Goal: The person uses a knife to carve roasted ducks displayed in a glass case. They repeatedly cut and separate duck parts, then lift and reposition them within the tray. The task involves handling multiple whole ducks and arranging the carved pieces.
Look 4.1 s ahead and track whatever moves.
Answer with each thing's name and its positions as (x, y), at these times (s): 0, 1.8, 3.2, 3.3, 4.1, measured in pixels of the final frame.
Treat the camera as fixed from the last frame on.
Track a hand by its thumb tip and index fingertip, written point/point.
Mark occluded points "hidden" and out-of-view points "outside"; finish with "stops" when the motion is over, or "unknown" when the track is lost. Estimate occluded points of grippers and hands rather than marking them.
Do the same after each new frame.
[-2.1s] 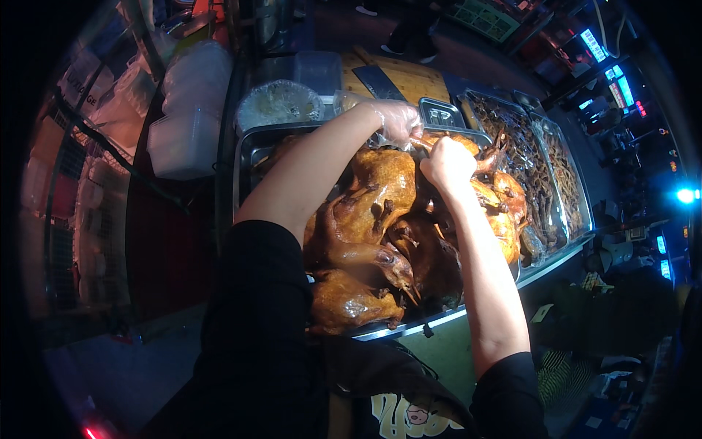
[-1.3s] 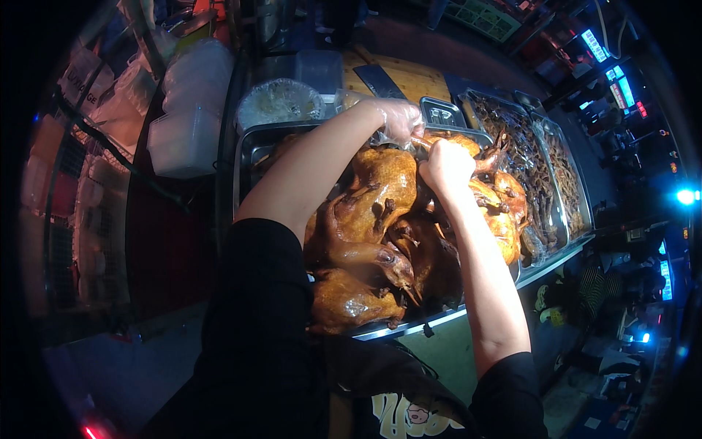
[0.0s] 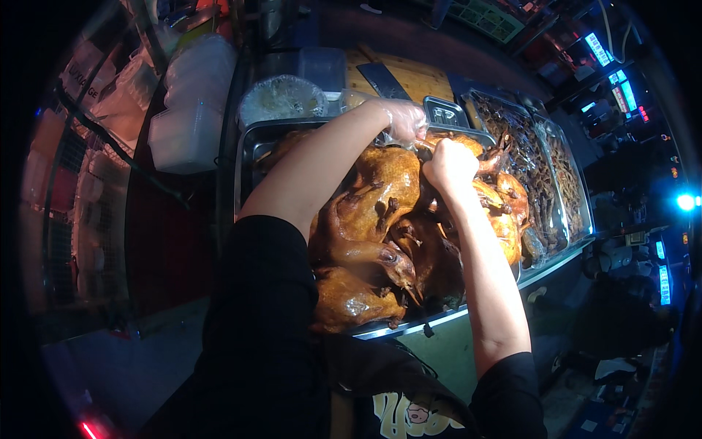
metal tweezers: hidden (531, 374) (495, 376) (495, 363) (502, 258)
crumpled paper tissue: hidden hidden (493, 348) (492, 341) (475, 265)
right hand: (433, 164)/(440, 159) (530, 377)/(526, 376) (491, 378)/(494, 375) (493, 367)/(495, 363) (505, 262)/(510, 257)

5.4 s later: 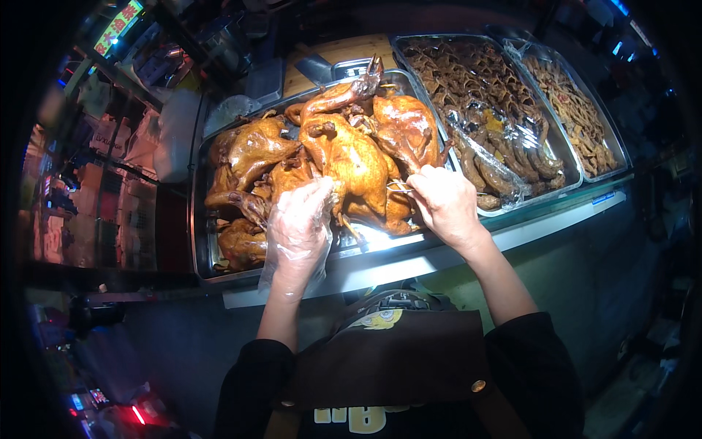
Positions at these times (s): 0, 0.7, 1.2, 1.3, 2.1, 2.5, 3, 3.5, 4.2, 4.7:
metal tweezers: (401, 188) (399, 186) (400, 184) (400, 184) (400, 184) (405, 183) (408, 187) (403, 191) (414, 184) (439, 198)
left hand: (316, 207)/(331, 184) (318, 208)/(331, 186) (317, 208)/(332, 185) (318, 208)/(332, 186) (320, 208)/(333, 185) (321, 205)/(333, 185) (320, 207)/(333, 186) (320, 208)/(333, 185) (321, 207)/(333, 187) (266, 199)/(265, 170)
right hand: (414, 191)/(415, 184) (411, 190)/(411, 182) (409, 192)/(411, 182) (409, 191)/(410, 182) (410, 190)/(412, 182) (412, 189)/(416, 181) (414, 193)/(418, 184) (409, 195)/(414, 187) (420, 190)/(425, 181) (435, 204)/(441, 197)

